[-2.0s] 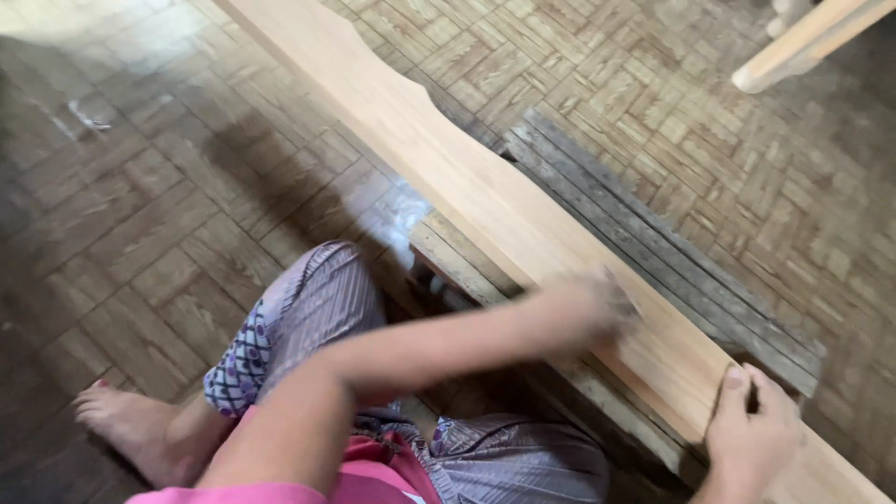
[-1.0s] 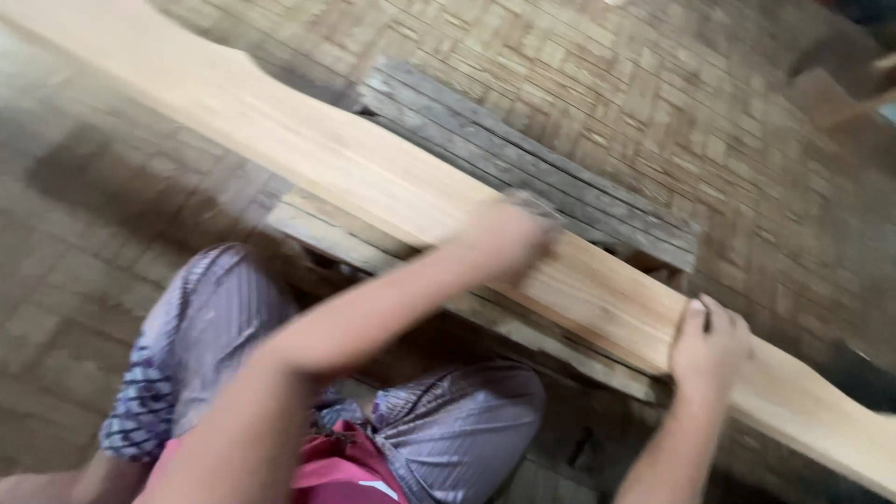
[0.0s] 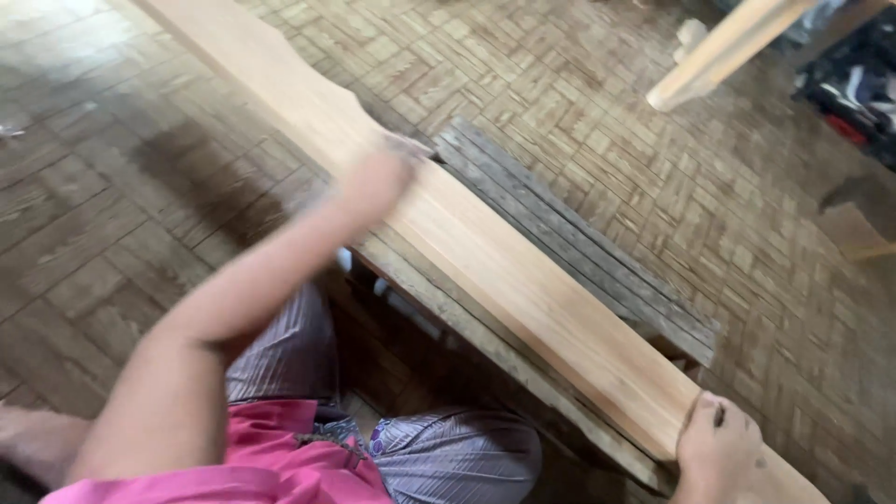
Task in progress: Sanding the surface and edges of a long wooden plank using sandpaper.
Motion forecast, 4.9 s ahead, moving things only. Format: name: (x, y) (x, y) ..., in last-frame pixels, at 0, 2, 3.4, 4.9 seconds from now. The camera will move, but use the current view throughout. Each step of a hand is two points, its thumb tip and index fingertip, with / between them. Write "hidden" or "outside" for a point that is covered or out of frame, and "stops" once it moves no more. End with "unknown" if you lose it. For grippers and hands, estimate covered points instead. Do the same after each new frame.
folded piece of sandpaper: (409, 146) (351, 102) (388, 76) (377, 93)
left hand: (406, 178)/(402, 190) (371, 110)/(364, 115) (382, 93)/(398, 63) (388, 99)/(395, 92)
right hand: (715, 395)/(707, 400) (704, 378)/(707, 380) (698, 366)/(696, 370) (708, 367)/(709, 381)

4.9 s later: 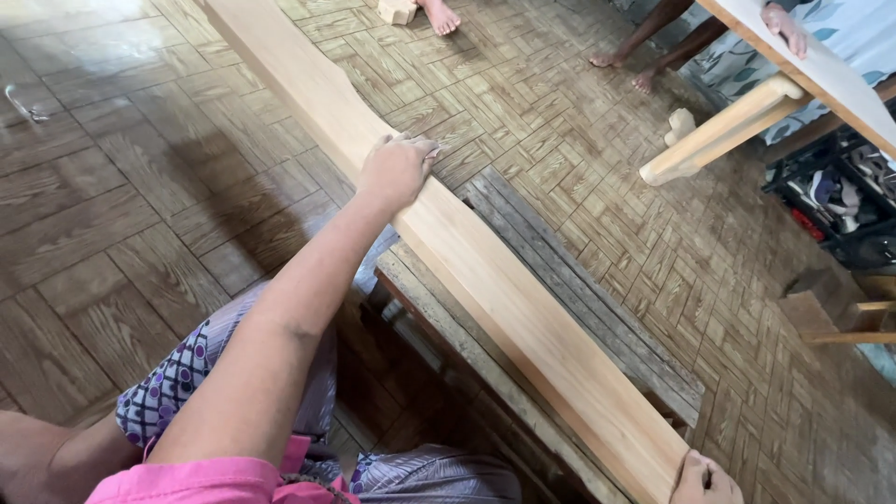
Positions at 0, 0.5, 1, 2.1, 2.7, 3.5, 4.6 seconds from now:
folded piece of sandpaper: (420, 150) (421, 147) (600, 383) (666, 452) (364, 140) (322, 114) (489, 235)
left hand: (431, 157)/(436, 150) (427, 150)/(425, 151) (582, 409)/(582, 417) (654, 473)/(672, 478) (359, 143)/(371, 149) (329, 108)/(328, 114) (483, 257)/(481, 269)
right hand: (700, 452)/(698, 466) (702, 457)/(700, 465) (705, 459)/(701, 461) (732, 466)/(706, 463) (710, 450)/(702, 464) (570, 320)/(566, 325) (570, 320)/(586, 317)

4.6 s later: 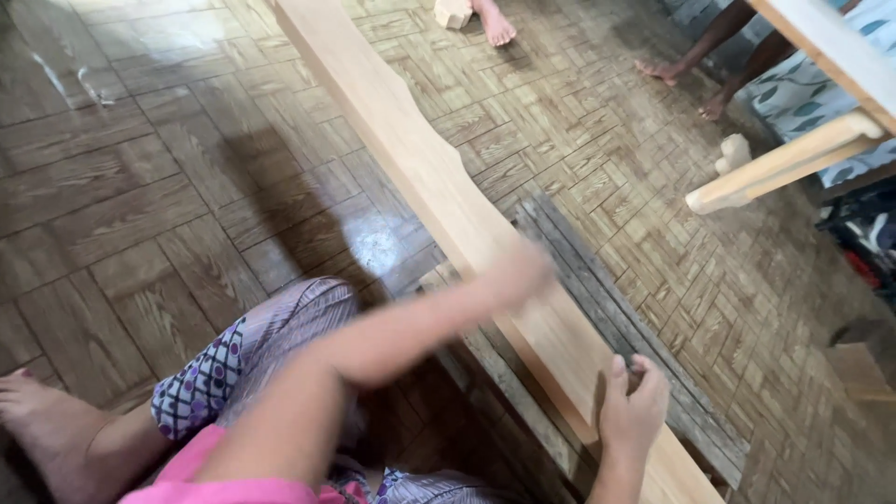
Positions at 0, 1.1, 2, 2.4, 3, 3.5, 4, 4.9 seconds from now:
folded piece of sandpaper: (538, 260) (552, 336) (681, 477) (643, 430) (590, 394) outside (589, 406) (568, 326)
left hand: (529, 283)/(526, 295) (544, 246)/(518, 246) (538, 242)/(524, 237) (540, 241)/(521, 239) (535, 243)/(519, 239) (534, 239)/(513, 247) (536, 241)/(520, 241) (533, 243)/(521, 237)
right hand: (619, 361)/(635, 359) (544, 324)/(544, 318) (667, 463)/(673, 463) (634, 423)/(623, 405) (572, 388)/(587, 372) outside (570, 412)/(584, 395) (554, 321)/(551, 315)

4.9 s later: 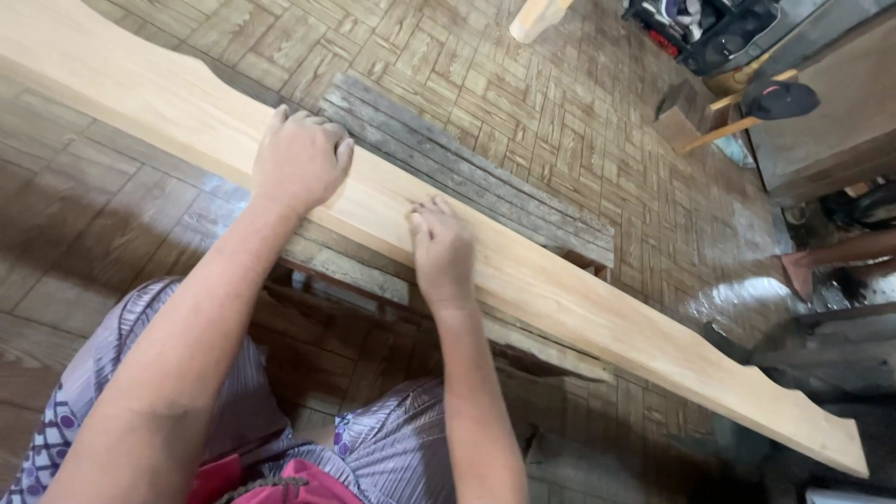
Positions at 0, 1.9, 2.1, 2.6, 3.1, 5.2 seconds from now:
folded piece of sandpaper: (426, 213) hidden (499, 252) (575, 288) (479, 222) (556, 305)

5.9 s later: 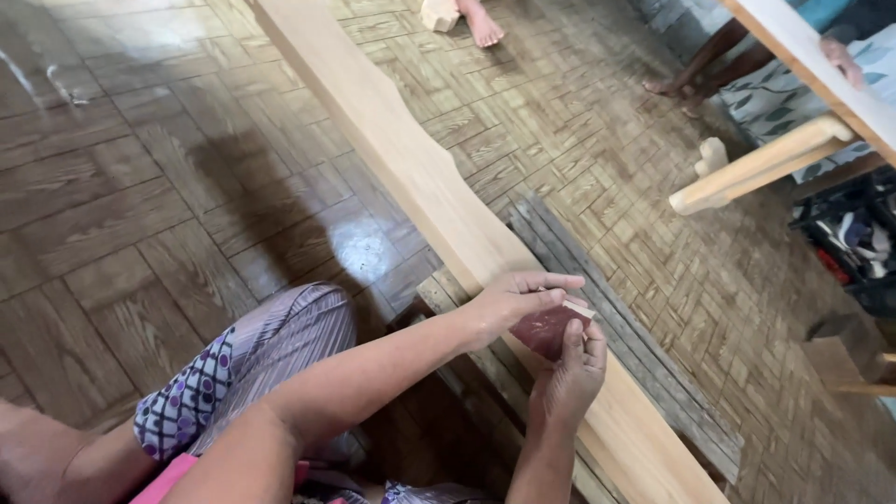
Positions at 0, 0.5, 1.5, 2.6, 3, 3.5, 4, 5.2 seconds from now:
folded piece of sandpaper: (552, 323) (523, 262) (393, 149) (484, 214) (494, 265) (437, 205) (426, 181) (440, 160)
left hand: (564, 296)/(583, 284) (535, 263)/(551, 259) (397, 170)/(417, 163) (496, 235)/(491, 232) (508, 274)/(511, 262) (441, 225)/(447, 228) (425, 202)/(438, 200) (437, 172)/(446, 180)
right hand: (578, 321)/(577, 310) (584, 315)/(593, 306) (589, 339)/(583, 329) (589, 337)/(582, 331) (590, 340)/(584, 331) (592, 338)/(584, 331) (588, 337)/(580, 331) (585, 334)/(583, 330)

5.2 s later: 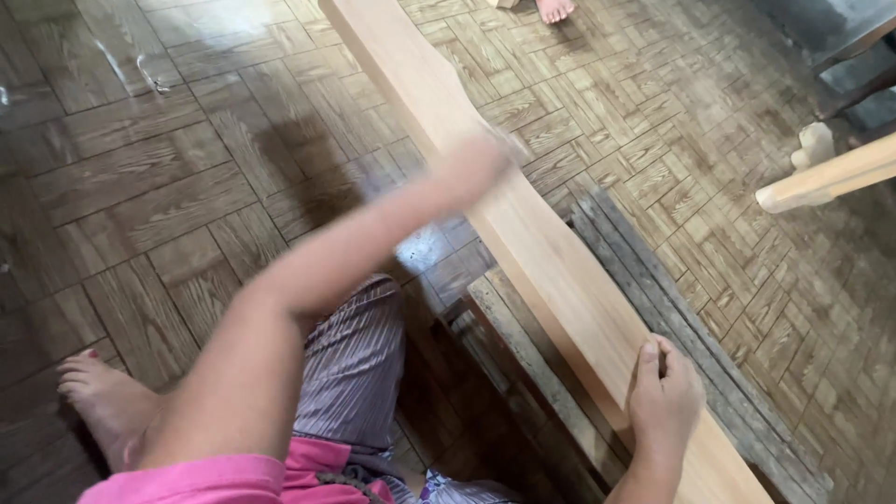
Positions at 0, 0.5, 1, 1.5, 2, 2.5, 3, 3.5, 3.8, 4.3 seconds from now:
folded piece of sandpaper: (504, 148) (419, 85) (597, 322) (429, 133) (553, 298) (501, 227) (470, 199) (547, 291) (429, 121) (526, 214)
left hand: (501, 161)/(509, 169) (425, 110)/(446, 102) (595, 353)/(603, 336) (456, 158)/(458, 148) (553, 324)/(569, 305) (517, 255)/(523, 239) (473, 213)/(483, 200) (543, 317)/(564, 294) (430, 131)/(445, 126) (526, 236)/(532, 238)
right hand: (653, 347)/(650, 341) (650, 348)/(654, 342) (655, 352)/(651, 342) (650, 354)/(648, 344) (649, 357)/(655, 349) (667, 361)/(652, 348) (674, 358)/(659, 343) (672, 362)/(660, 348) stops

